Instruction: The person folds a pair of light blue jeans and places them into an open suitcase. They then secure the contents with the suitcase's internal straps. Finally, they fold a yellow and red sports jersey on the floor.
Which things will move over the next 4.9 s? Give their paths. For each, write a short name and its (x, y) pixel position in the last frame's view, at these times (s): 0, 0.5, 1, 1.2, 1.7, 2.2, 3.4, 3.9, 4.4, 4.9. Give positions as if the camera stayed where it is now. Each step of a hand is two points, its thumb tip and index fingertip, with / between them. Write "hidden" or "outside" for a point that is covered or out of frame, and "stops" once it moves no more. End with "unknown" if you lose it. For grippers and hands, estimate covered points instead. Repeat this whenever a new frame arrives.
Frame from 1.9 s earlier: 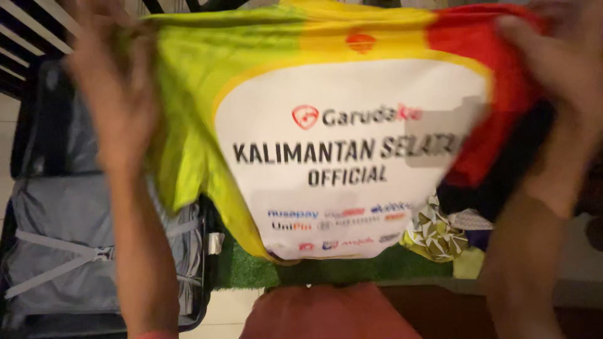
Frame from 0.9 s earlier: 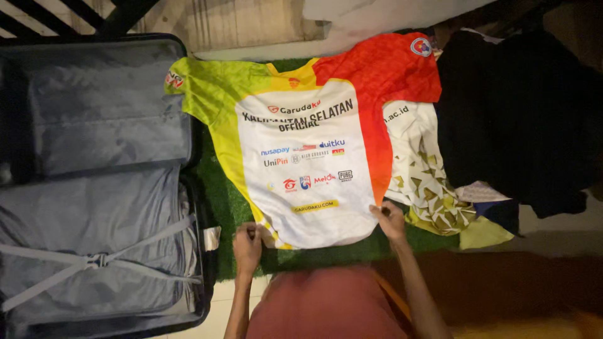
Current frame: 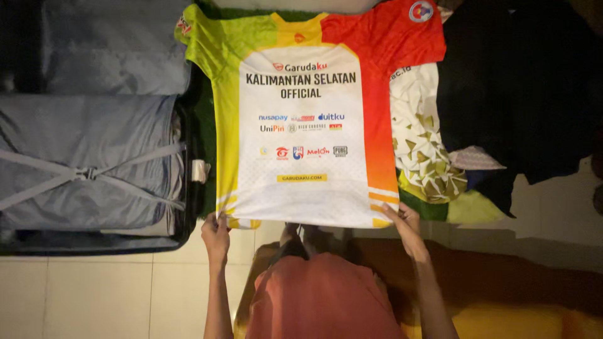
yellow, red and white sports jersey: (303, 122) (304, 135) (306, 124) (306, 124) (306, 124) (306, 124) (306, 124) (306, 124) (306, 124) (308, 115)
left hand: (223, 214)/(225, 215) (218, 223)/(217, 224) (258, 167)/(249, 156) (261, 100)/(255, 89) (264, 46)/(252, 22) (272, 32)/(258, 9) (281, 51)/(267, 28) (253, 143)/(236, 122) (253, 195)/(235, 177) (240, 220)/(223, 218)
right hand: (386, 209)/(384, 205) (394, 214)/(395, 215) (382, 157)/(384, 157) (356, 99)/(355, 90) (356, 36)/(366, 15) (329, 29)/(345, 2) (325, 40)/(331, 18) (359, 137)/(368, 116) (378, 198)/(388, 179) (394, 224)/(407, 216)

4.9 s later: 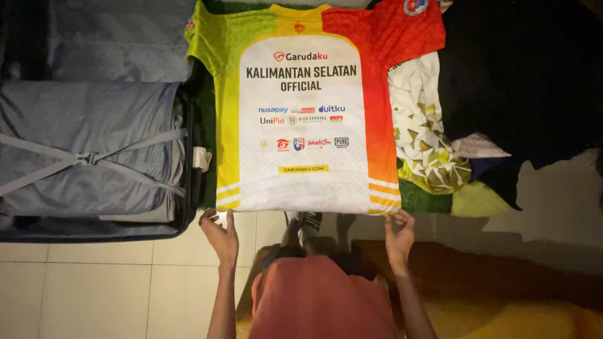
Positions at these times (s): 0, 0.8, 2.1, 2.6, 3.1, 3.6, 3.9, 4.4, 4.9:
yellow, red and white sports jersey: (302, 111) (308, 120) (306, 83) (309, 84) (307, 90) (306, 94) (307, 103) (301, 110) (305, 107)
left hand: (232, 213)/(215, 210) (232, 232)/(227, 239) (240, 156)/(222, 141) (231, 150)/(227, 151) (231, 160)/(227, 160) (218, 170)/(220, 172) (222, 183)/(224, 186) (228, 189)/(216, 190) (230, 136)/(215, 127)
right hand: (387, 219)/(400, 211) (396, 229)/(394, 226) (393, 149)/(402, 143) (406, 148)/(410, 146) (391, 155)/(393, 155) (406, 168)/(406, 167) (411, 173)/(410, 178) (411, 171)/(416, 171) (392, 118)/(400, 117)

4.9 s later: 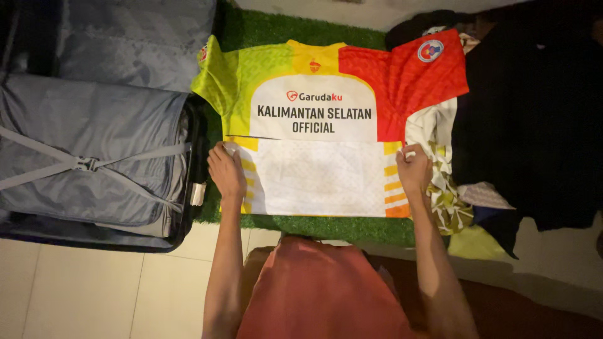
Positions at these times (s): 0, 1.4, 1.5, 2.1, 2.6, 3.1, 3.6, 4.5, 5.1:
yellow, red and white sports jersey: (314, 132) (311, 136) (311, 136) (311, 136) (311, 136) (311, 136) (297, 128) (288, 119) (305, 125)
left hand: (236, 153)/(222, 144) (262, 192)/(244, 169) (262, 192)/(244, 170) (284, 176)/(269, 154) (264, 173)/(245, 153) (257, 172)/(239, 151) (204, 102)/(195, 92) (196, 70)/(188, 56) (231, 164)/(219, 156)
right hand: (399, 152)/(407, 152) (370, 188)/(384, 167) (372, 189)/(384, 169) (363, 170)/(377, 148) (376, 175)/(387, 155) (382, 168)/(385, 154) (297, 151)/(293, 146) (242, 72)/(236, 78) (250, 74)/(252, 67)

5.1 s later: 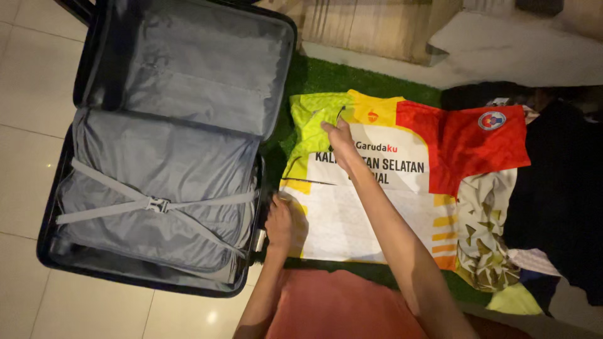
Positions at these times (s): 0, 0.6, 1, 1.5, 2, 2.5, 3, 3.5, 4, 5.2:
yellow, red and white sports jersey: (369, 177) (379, 181) (395, 177) (393, 181) (392, 183) (389, 183) (389, 186) (391, 180) (401, 180) (383, 181)
left hand: (286, 205)/(274, 195) (306, 207)/(296, 202) (362, 212)/(353, 199) (373, 226)/(370, 212) (346, 255)/(339, 233) (350, 263)/(348, 246) (343, 279)/(336, 259) (321, 267)/(324, 258) (346, 262)/(338, 257) (323, 100)/(324, 87)
right hand: (323, 124)/(323, 115) (358, 118)/(361, 103) (414, 134)/(410, 129) (423, 145)/(424, 139) (417, 156)/(418, 151) (415, 157)/(418, 154) (423, 168)/(428, 161) (366, 248)/(370, 252) (391, 240)/(389, 241) (424, 127)/(429, 128)

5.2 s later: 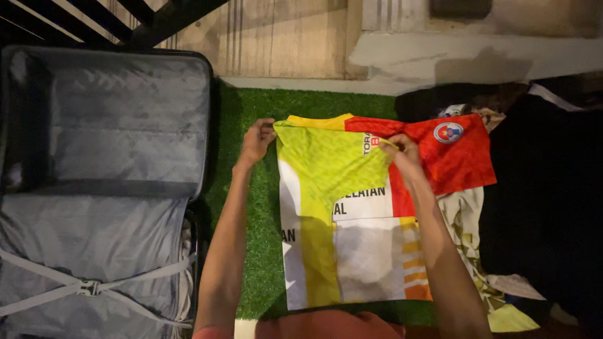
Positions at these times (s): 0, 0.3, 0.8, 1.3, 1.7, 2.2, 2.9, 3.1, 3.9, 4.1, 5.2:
yellow, red and white sports jersey: (351, 207) (350, 208) (348, 207) (351, 205) (352, 201) (350, 201) (351, 205) (347, 206) (340, 201) (344, 197) (344, 197)
left hand: (273, 134)/(272, 121) (278, 130)/(271, 126) (265, 127)/(258, 118) (282, 171)/(269, 159) (278, 139)/(270, 131) (285, 168)/(274, 155) (282, 257)/(277, 256) (288, 275)/(280, 276) (274, 283)/(266, 277) (280, 282)/(273, 267) (324, 307)/(331, 282)
right hand: (382, 146)/(387, 146) (384, 150)/(396, 138) (389, 152)/(402, 137) (393, 151)/(405, 139) (395, 151)/(409, 137) (389, 162)/(402, 137) (349, 157)/(350, 144) (296, 139)/(290, 122) (280, 119)/(277, 100) (283, 170)/(278, 164) (341, 266)/(345, 245)

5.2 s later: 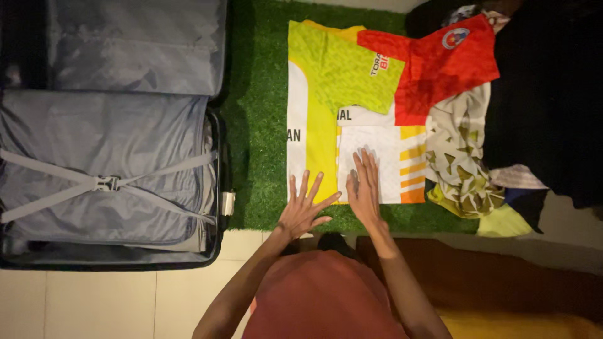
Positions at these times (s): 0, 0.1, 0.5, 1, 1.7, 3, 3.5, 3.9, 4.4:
yellow, red and white sports jersey: (357, 115) (357, 115) (357, 115) (372, 99) (363, 103) (362, 98) stops
left hand: (332, 219)/(340, 192) (335, 218)/(342, 190) (343, 201)/(343, 172) (367, 118)/(368, 107) (376, 96)/(378, 88) (339, 97)/(336, 87) (354, 108)/(347, 88) (354, 104)/(339, 76) (352, 107)/(336, 78)
right hand: (351, 176)/(356, 153) (352, 178)/(358, 156) (367, 169)/(371, 152) (415, 85)/(414, 80) (410, 49)/(415, 49) (353, 32)/(355, 27) (358, 30)/(359, 17) (346, 37)/(340, 21) (338, 56)/(334, 27)

